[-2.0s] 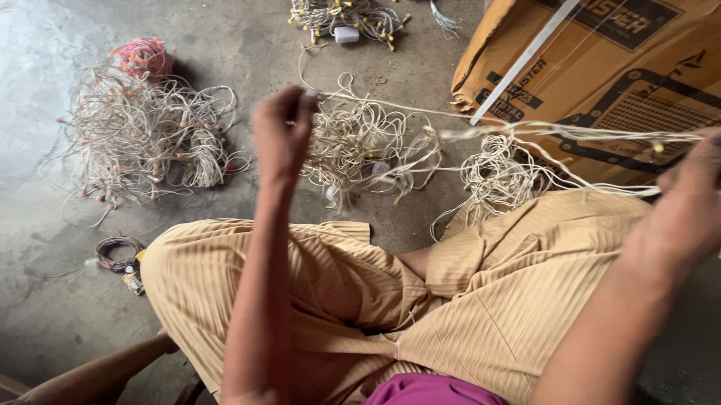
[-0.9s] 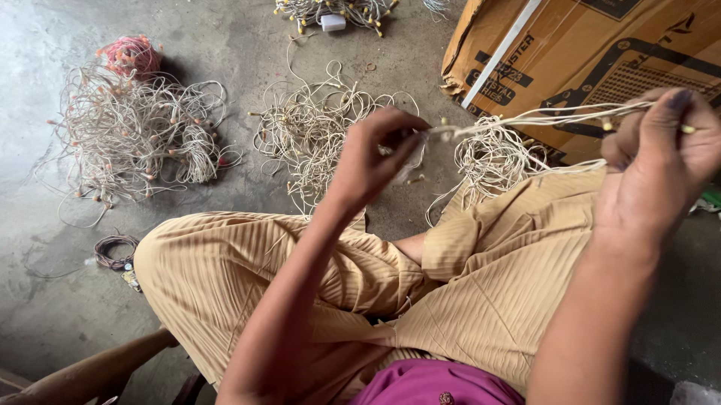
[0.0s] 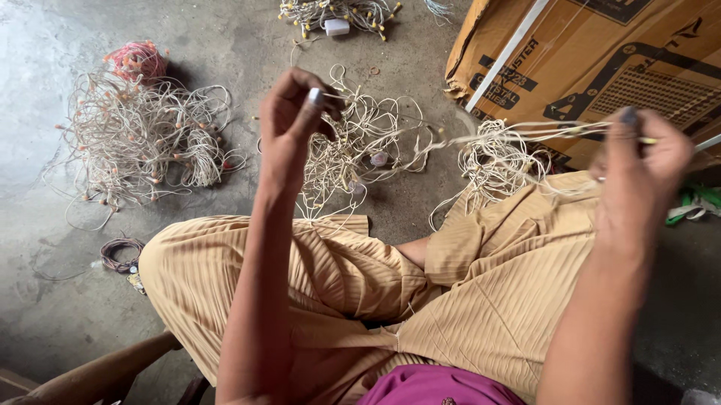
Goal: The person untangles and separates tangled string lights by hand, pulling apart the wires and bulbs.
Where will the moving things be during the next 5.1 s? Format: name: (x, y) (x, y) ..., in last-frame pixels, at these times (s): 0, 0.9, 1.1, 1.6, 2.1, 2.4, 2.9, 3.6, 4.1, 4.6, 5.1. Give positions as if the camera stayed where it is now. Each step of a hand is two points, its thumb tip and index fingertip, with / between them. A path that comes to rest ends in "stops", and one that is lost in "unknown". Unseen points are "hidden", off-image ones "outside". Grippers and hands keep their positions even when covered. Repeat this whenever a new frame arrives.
tangled cream string lights: (360, 144) (353, 149) (353, 148) (348, 155) (328, 126) (332, 125) (339, 124) (345, 135) (336, 134) (340, 123) (342, 124)
left hand: (320, 91)/(327, 93) (321, 91)/(326, 86) (353, 103)/(356, 101) (354, 100)/(362, 100) (411, 147)/(410, 122) (397, 140)/(394, 137) (394, 135)/(391, 130) (221, 82)/(231, 83) (431, 170)/(428, 138) (396, 154)/(397, 154) (391, 141)/(395, 133)
right hand: (619, 110)/(610, 126) (478, 171)/(476, 162) (447, 189)/(452, 159) (388, 179)/(386, 171) (408, 151)/(403, 143) (418, 145)/(410, 142) (411, 157)/(413, 148) (472, 133)/(469, 140) (495, 114)/(492, 120) (561, 112)/(564, 110) (421, 153)/(421, 170)

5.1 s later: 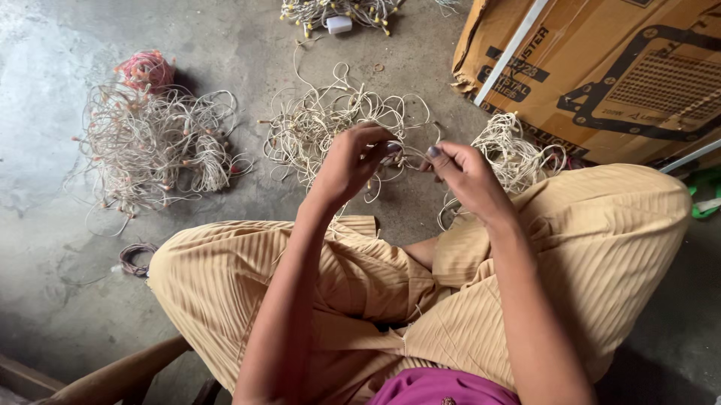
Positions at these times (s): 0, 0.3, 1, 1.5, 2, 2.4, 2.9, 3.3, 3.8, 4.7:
tangled cream string lights: (344, 133) (348, 133) (353, 136) (367, 141) (361, 143) (368, 151) (363, 157) (363, 159) (360, 152) (319, 139)
left hand: (392, 148)/(396, 140) (385, 149)/(389, 144) (284, 115)/(298, 118) (256, 132)/(242, 104) (359, 134)/(365, 117) (375, 132)/(373, 134) (385, 143)/(377, 146) (379, 146)/(378, 139) (345, 106)/(347, 103) (263, 108)/(269, 90)
right hand: (425, 159)/(425, 175) (429, 159)/(427, 172) (502, 128)/(496, 139) (511, 58)/(486, 64) (619, 30)/(581, 32) (574, 104)/(570, 100) (384, 173)/(388, 132) (414, 110)/(414, 129) (411, 108)/(411, 114) (604, 34)/(575, 77)

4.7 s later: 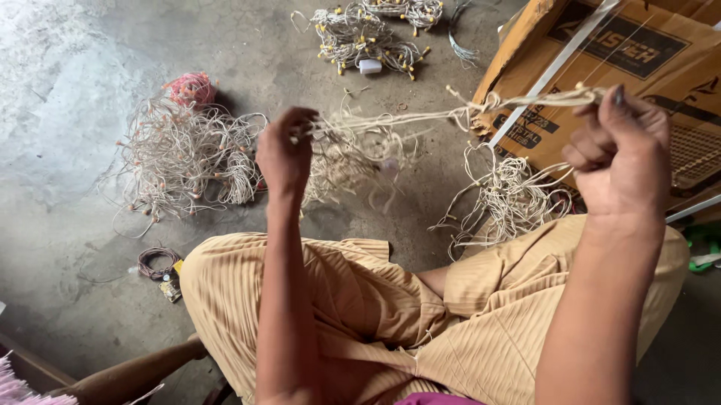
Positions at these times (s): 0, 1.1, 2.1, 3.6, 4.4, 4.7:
tangled cream string lights: (358, 155) (395, 190) (401, 184) (399, 185) (375, 181) (368, 187)
left hand: (307, 124)/(316, 109) (405, 150)/(406, 143) (393, 134)/(388, 141) (425, 159)/(421, 119) (379, 165)/(376, 158) (376, 163)/(370, 164)
right hand: (616, 95)/(590, 126) (484, 158)/(471, 147) (562, 115)/(547, 134) (647, 92)/(611, 117) outside/(702, 117) outside/(703, 141)

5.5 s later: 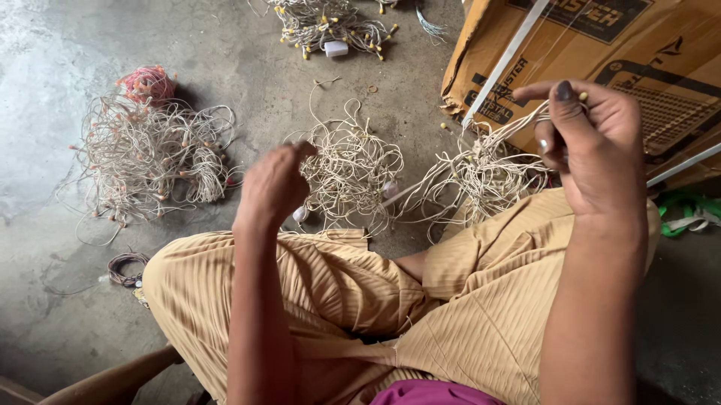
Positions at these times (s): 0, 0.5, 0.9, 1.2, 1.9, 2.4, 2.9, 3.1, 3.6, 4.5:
tangled cream string lights: (355, 171) (347, 183) (339, 181) (329, 169) (351, 173) (353, 173) (364, 177) (381, 178) (329, 155) (372, 183)
left hand: (299, 188)/(325, 158) (393, 143)/(398, 145) (377, 169)/(380, 177) (403, 169)/(405, 174) (376, 152)/(374, 149) (325, 130)/(328, 138) (324, 131)/(379, 115) (378, 171)/(375, 155) (286, 116)/(289, 116) (327, 145)/(316, 110)
right hand: (554, 88)/(530, 98) (474, 135)/(462, 111) (617, 76)/(610, 86) (471, 152)/(462, 130) (445, 155)/(443, 158) (449, 125)/(444, 137) (477, 108)/(472, 121) (475, 110)/(471, 120) (583, 73)/(571, 90) (521, 97)/(523, 98)

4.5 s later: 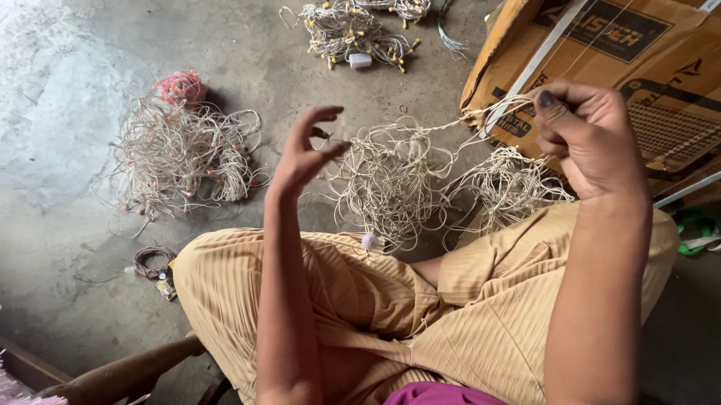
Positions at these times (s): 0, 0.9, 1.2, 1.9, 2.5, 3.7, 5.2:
tangled cream string lights: (392, 180) (410, 177) (422, 165) (347, 142) (358, 141) (351, 142) (365, 154)
left hand: (349, 144)/(340, 111) (416, 116)/(461, 89) (448, 183)/(450, 135) (417, 171)/(414, 118) (375, 124)/(383, 128) (398, 165)/(398, 154) (406, 169)/(406, 161)
right hand: (540, 100)/(542, 102) (536, 124)/(525, 123) (535, 116)/(526, 118) (508, 133)/(499, 129) (513, 135)/(506, 131) (431, 180)/(426, 180) (438, 169)/(434, 162)

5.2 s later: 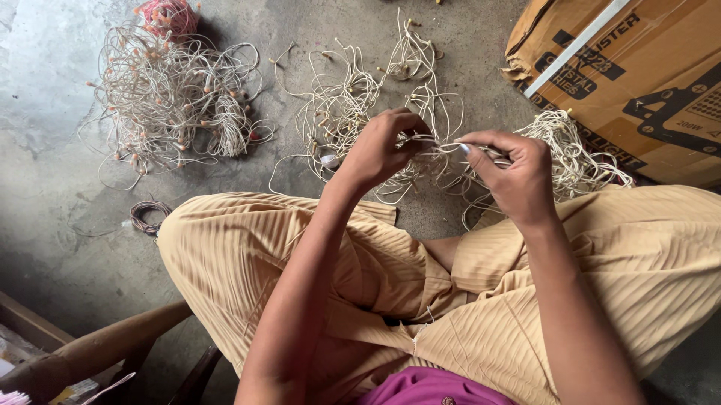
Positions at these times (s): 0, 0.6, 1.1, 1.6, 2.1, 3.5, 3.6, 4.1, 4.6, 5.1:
tangled cream string lights: (377, 124) (381, 124) (381, 123) (382, 123) (379, 127) (393, 129) (385, 127) (410, 125) (397, 126) (342, 125)
left hand: (426, 144)/(426, 135) (421, 127)/(411, 126) (414, 149)/(420, 136) (416, 155)/(422, 147) (407, 121)/(402, 118) (369, 102)/(375, 91) (417, 132)/(428, 93) (359, 140)/(359, 114) (399, 131)/(407, 124) (318, 106)/(330, 110)
right hand: (466, 148)/(462, 139) (454, 155)/(449, 157) (448, 166)/(442, 157) (455, 161)/(447, 154) (443, 171)/(434, 167) (533, 124)/(536, 118) (523, 123)/(524, 119) outside outside outside

